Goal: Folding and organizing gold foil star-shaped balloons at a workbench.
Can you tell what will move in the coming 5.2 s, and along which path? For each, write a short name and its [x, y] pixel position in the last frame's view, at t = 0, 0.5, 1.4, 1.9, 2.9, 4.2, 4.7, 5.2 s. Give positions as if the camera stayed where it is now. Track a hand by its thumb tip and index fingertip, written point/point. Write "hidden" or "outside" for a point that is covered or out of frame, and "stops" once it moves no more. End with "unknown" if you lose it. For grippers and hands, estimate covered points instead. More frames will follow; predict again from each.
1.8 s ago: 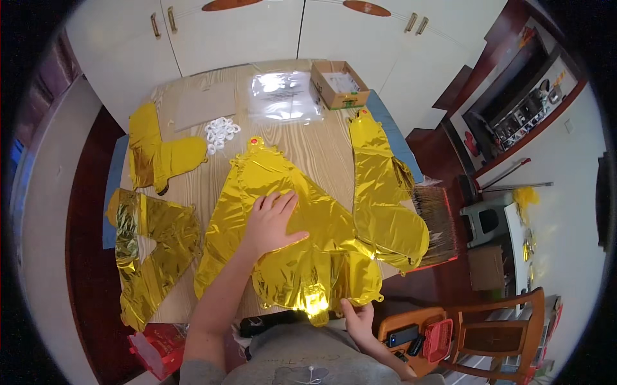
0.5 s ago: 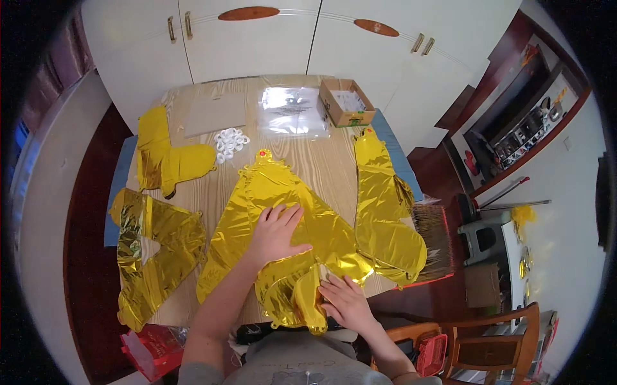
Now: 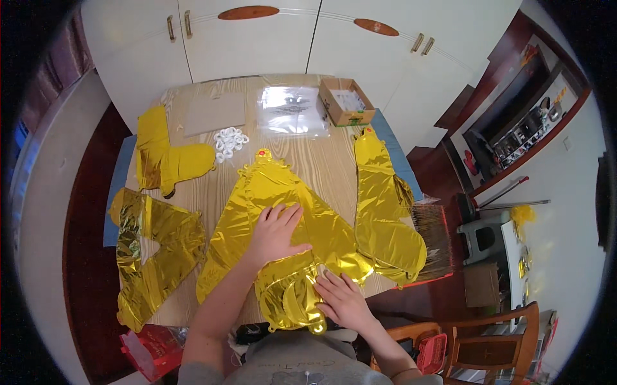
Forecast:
large gold foil balloon: [287, 246] [286, 247] [286, 248] [286, 247] [285, 247] [286, 246] [278, 239] [275, 240]
right hand: [319, 306]/[317, 286] [315, 307]/[313, 286] [317, 304]/[310, 274] [315, 311]/[310, 265] [317, 313]/[312, 262] [334, 308]/[329, 301] [337, 235]/[348, 220] [347, 247]/[352, 232]

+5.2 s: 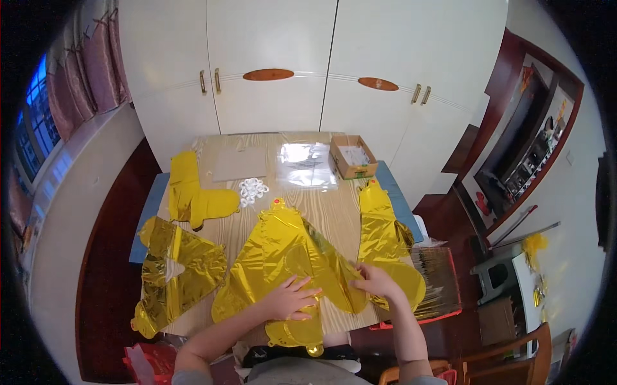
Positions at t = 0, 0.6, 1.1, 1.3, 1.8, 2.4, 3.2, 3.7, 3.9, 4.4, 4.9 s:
left hand: [307, 319]/[313, 302] [311, 270]/[307, 262] [295, 274]/[291, 259] [291, 277]/[288, 260] [288, 278]/[286, 257] [291, 271]/[290, 247] [310, 273]/[315, 260] [309, 273]/[309, 253] [310, 273]/[309, 253] [310, 271]/[309, 253] [314, 270]/[312, 249]
right hand: [350, 283]/[356, 270] [307, 288]/[317, 280] [322, 286]/[317, 280] [321, 287]/[316, 278] [316, 292]/[313, 277] [317, 294]/[314, 278] [317, 294]/[314, 281] [317, 294]/[314, 280] [318, 294]/[315, 281] [318, 296]/[315, 286] [319, 298]/[315, 288]

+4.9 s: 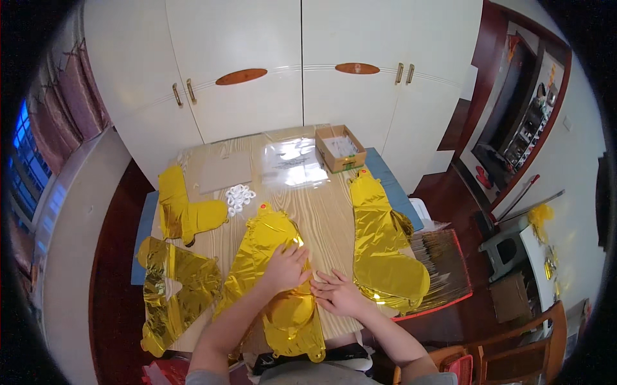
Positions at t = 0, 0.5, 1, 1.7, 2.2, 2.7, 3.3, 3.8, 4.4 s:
left hand: [310, 272]/[306, 250] [309, 272]/[297, 226] [306, 244]/[296, 216] [310, 286]/[306, 257] stops
right hand: [318, 300]/[313, 290] [324, 309]/[318, 301] [325, 308]/[318, 302] [322, 286]/[316, 273] [319, 290]/[315, 275] [318, 291]/[315, 278] [318, 290]/[314, 277] [318, 295]/[314, 279] [317, 302]/[314, 280]

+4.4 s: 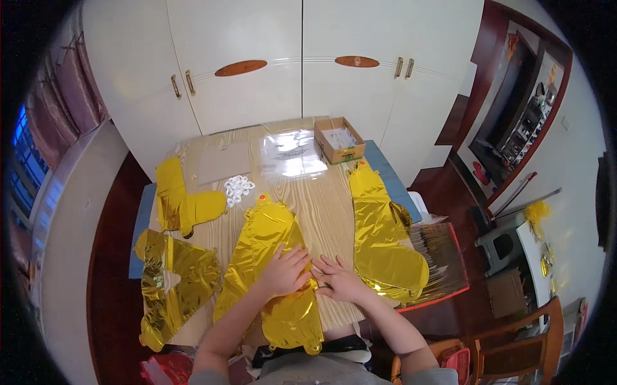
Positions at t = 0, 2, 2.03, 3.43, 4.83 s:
large gold foil balloon: [275, 272] [278, 270] [279, 270] [279, 271] [287, 265]
left hand: [307, 276]/[307, 256] [300, 225]/[292, 188] [299, 224]/[291, 187] [270, 295]/[266, 260] [268, 196]/[266, 197]
right hand: [317, 294]/[313, 271] [325, 302]/[318, 291] [325, 303]/[319, 291] [309, 270]/[313, 248] [307, 273]/[315, 245]

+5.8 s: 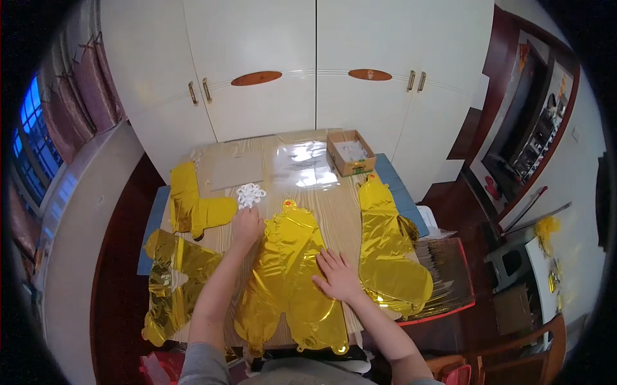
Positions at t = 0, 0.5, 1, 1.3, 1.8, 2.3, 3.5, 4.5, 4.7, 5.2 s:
left hand: [259, 220]/[255, 213] [288, 308]/[288, 288] [287, 320]/[287, 296] [304, 291]/[306, 263] [305, 296]/[310, 269] unknown
right hand: [315, 276]/[321, 254] [331, 263]/[328, 248] [340, 328]/[345, 312] [342, 350]/[334, 342] [339, 346]/[332, 340] [340, 341]/[333, 335] [334, 345]/[330, 333] [322, 264]/[323, 249] stops

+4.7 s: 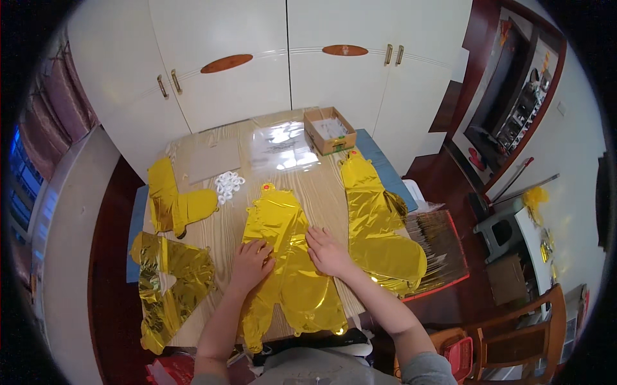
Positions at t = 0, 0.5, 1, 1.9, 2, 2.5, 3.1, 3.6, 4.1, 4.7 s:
left hand: [273, 261]/[269, 248] [274, 260]/[270, 247] [236, 306]/[215, 296] [276, 297]/[268, 299] [291, 293]/[281, 293] [310, 294]/[304, 291] [268, 256]/[259, 239] [267, 250]/[258, 230] [267, 247]/[258, 226] [270, 250]/[258, 221]
right hand: [310, 250]/[309, 233] [307, 251]/[308, 233] [307, 255]/[303, 238] [304, 261]/[301, 244] [304, 263]/[301, 246] [293, 264]/[291, 254] [296, 267]/[290, 259] stops

